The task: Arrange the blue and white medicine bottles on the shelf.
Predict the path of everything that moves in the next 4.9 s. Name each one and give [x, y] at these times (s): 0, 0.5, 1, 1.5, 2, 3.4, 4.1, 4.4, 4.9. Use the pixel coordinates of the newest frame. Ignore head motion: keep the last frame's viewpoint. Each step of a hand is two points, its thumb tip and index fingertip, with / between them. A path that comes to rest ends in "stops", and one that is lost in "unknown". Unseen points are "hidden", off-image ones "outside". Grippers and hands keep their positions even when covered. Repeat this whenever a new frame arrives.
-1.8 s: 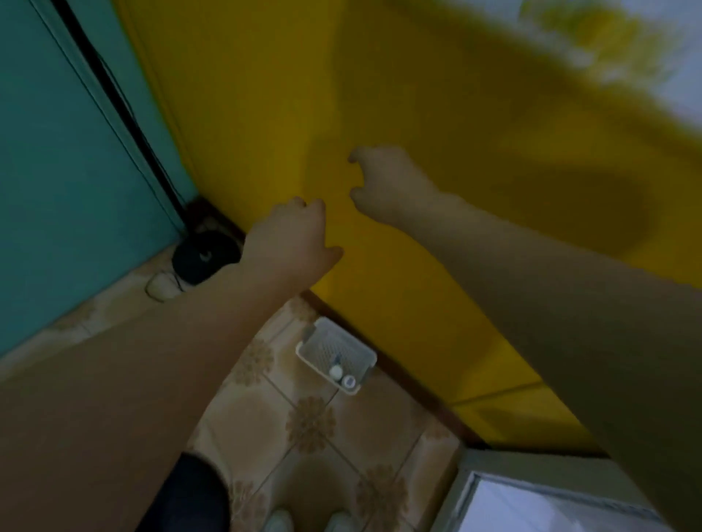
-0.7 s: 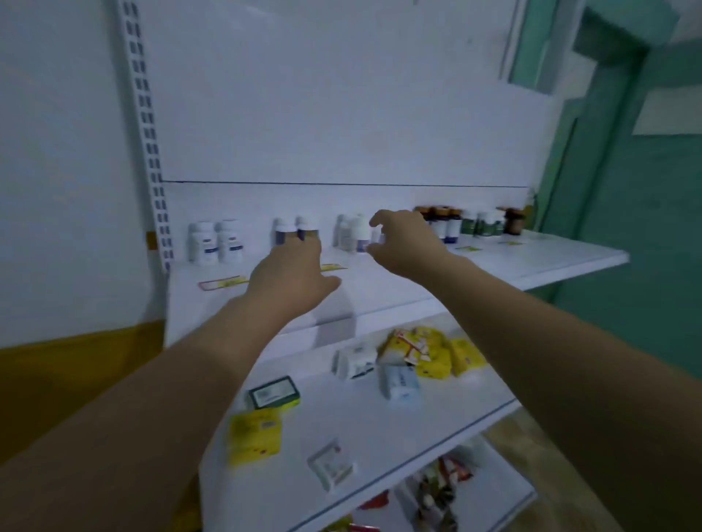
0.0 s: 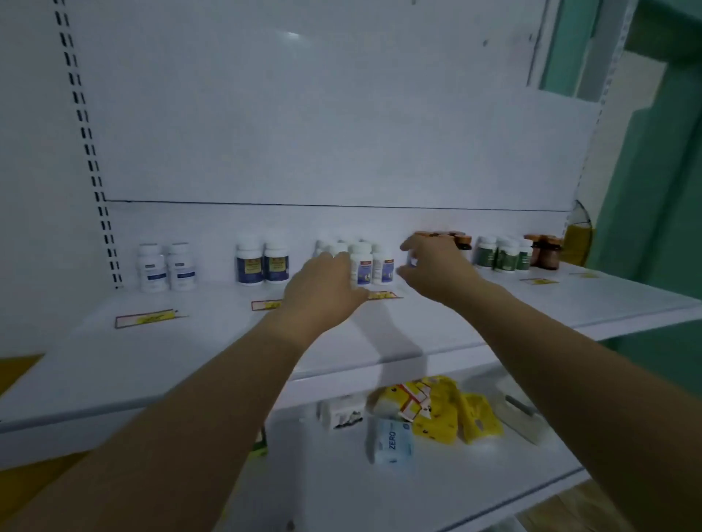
white medicine bottle with dark blue and gold label: [250, 263] [250, 263] [242, 271] [239, 258] [264, 257] [267, 251] [267, 247] [272, 244] [270, 242]
left hand: [370, 287]/[349, 265] [277, 294]/[240, 280] [271, 305]/[228, 286] [263, 293]/[231, 278] [280, 277]/[263, 271] [286, 271]/[259, 252] [285, 268]/[257, 250] [286, 269]/[275, 253] [284, 266]/[270, 250]
right hand: [402, 263]/[401, 243] [263, 241]/[255, 227] [239, 259]/[238, 243] [231, 231]/[234, 225] [270, 223]/[260, 233] [263, 221]/[269, 221] [264, 223]/[265, 221] [277, 225]/[271, 220] [274, 226]/[265, 227]

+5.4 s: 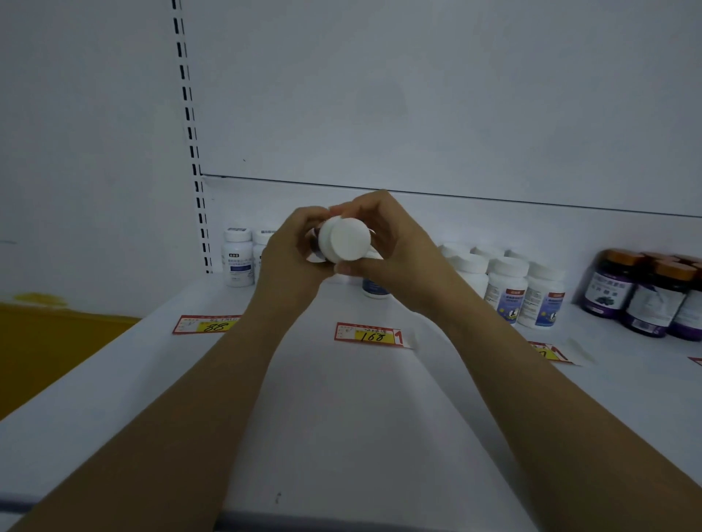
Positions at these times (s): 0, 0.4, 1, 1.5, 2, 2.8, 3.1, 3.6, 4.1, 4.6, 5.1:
white medicine bottle with dark blue and gold label: [343, 239] [380, 256] [367, 245] [338, 263] [327, 261] [338, 247] stops
white medicine bottle with dark blue and gold label: [375, 286] [375, 286] [375, 286] [375, 286] [375, 286] [371, 260] [372, 253] [379, 268] [379, 251] stops
left hand: [345, 265]/[328, 217] [381, 260]/[372, 265] [379, 291]/[368, 260] [364, 307]/[352, 269] [386, 348]/[337, 292] [386, 342]/[337, 289] [395, 312]/[376, 267] [398, 313]/[389, 282] [400, 294]/[385, 270] [402, 289]/[369, 254] [399, 291]/[369, 253]
right hand: [334, 268]/[343, 216] [373, 216]/[370, 227] [376, 217]/[383, 214] [354, 228]/[365, 213] [335, 244]/[345, 230] [378, 230]/[376, 217] [366, 216]/[377, 216] [391, 223]/[382, 235] [388, 213]/[379, 211] [383, 214]/[379, 209] [387, 223]/[380, 213]

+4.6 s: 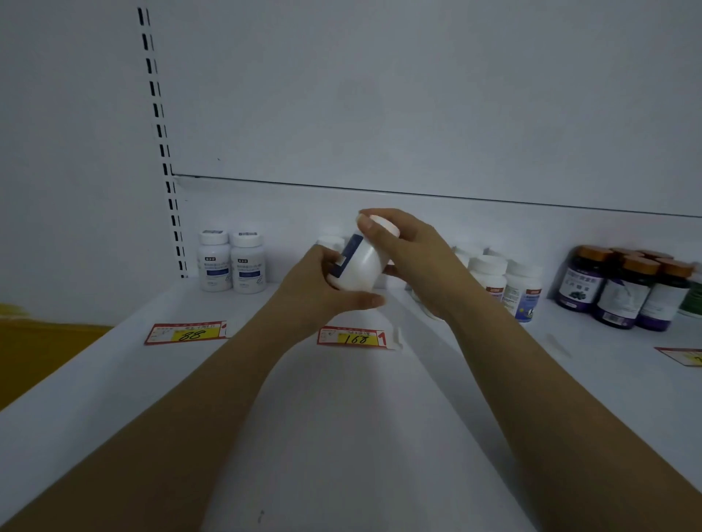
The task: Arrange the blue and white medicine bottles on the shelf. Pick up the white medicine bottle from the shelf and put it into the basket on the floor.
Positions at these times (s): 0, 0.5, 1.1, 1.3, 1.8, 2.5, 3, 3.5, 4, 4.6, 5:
white medicine bottle with dark blue and gold label: [362, 256] [361, 258] [338, 236] [324, 232] [372, 277] [370, 264] [354, 268] [360, 267] stops
white medicine bottle with light blue picture label: [434, 305] [434, 305] [434, 305] [434, 305] [434, 305] [434, 305] [434, 305] [434, 305] [482, 293] [532, 259] [559, 262]
left hand: [385, 290]/[351, 255] [382, 292]/[351, 255] [341, 264]/[325, 220] [329, 248]/[311, 207] [380, 266]/[373, 279] [388, 350]/[337, 297] [382, 359]/[334, 301] [452, 356]/[390, 292] [522, 358]/[438, 305] [488, 294]/[454, 265] [516, 298]/[510, 283]
right hand: [364, 215]/[360, 210] [369, 224]/[361, 214] [334, 260]/[342, 213] [320, 257]/[325, 205] [369, 234]/[364, 261] [370, 247]/[376, 224] [353, 258]/[365, 230] [461, 238]/[453, 224] [445, 263]/[442, 247] [491, 213]/[482, 210] [506, 222]/[487, 229]

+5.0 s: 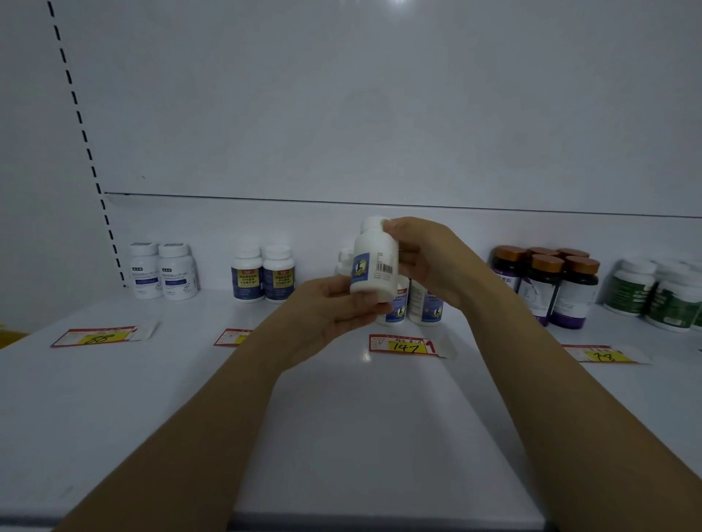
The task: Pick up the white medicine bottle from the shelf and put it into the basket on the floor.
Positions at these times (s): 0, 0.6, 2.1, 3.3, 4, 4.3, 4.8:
white medicine bottle with light blue picture label: [374, 261] [358, 259] [371, 274] outside outside outside outside
left hand: [377, 297]/[384, 284] [373, 294]/[341, 266] [339, 332]/[314, 307] outside outside outside outside
right hand: [381, 226]/[373, 233] [366, 223]/[363, 222] [352, 246]/[366, 228] outside outside outside outside

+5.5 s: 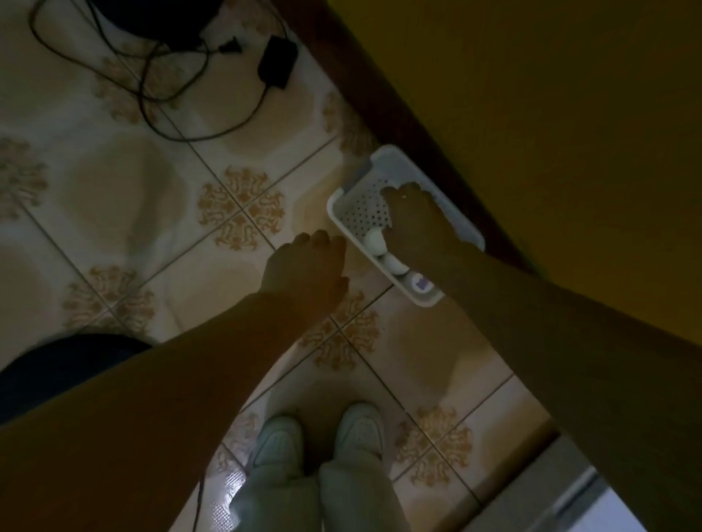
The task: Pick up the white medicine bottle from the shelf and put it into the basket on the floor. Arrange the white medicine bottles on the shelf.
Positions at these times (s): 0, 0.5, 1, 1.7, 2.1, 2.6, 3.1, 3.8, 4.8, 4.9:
white medicine bottle with light blue picture label: [376, 241] [380, 257] [380, 257] hidden hidden hidden hidden hidden hidden hidden

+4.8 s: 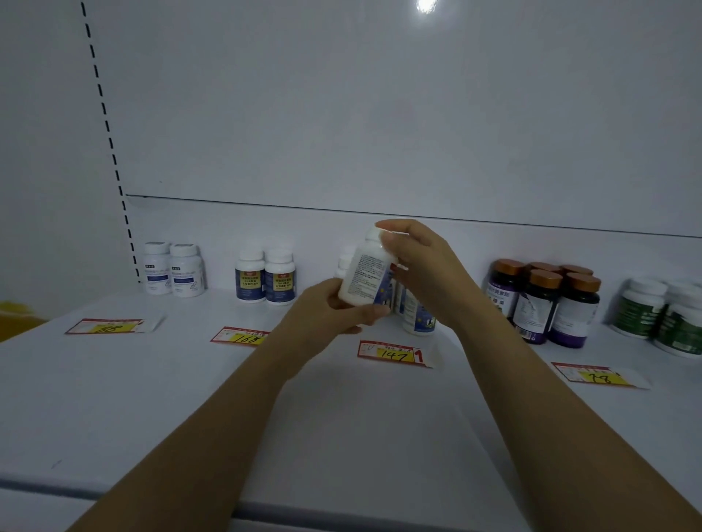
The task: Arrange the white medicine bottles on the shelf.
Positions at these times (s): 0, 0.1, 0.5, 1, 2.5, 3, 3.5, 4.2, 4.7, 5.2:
white medicine bottle with light blue picture label: [369, 272] [361, 272] [367, 271] [369, 275] [361, 278] [331, 263] [361, 278] [357, 272] [357, 281] [381, 301]
left hand: [384, 306]/[369, 282] [381, 305]/[350, 277] [384, 304]/[360, 275] [386, 309]/[361, 279] [377, 312]/[354, 277] [339, 286]/[320, 246] [359, 278]/[360, 287] [372, 310]/[356, 281] [371, 317]/[351, 274] [392, 363]/[349, 315]
right hand: [381, 233]/[373, 228] [375, 232]/[369, 230] [383, 233]/[374, 231] [376, 239]/[368, 228] [369, 250]/[365, 232] [332, 283]/[333, 238] [364, 248]/[361, 243] [363, 257]/[367, 236] [364, 246]/[375, 237] [378, 277]/[388, 266]

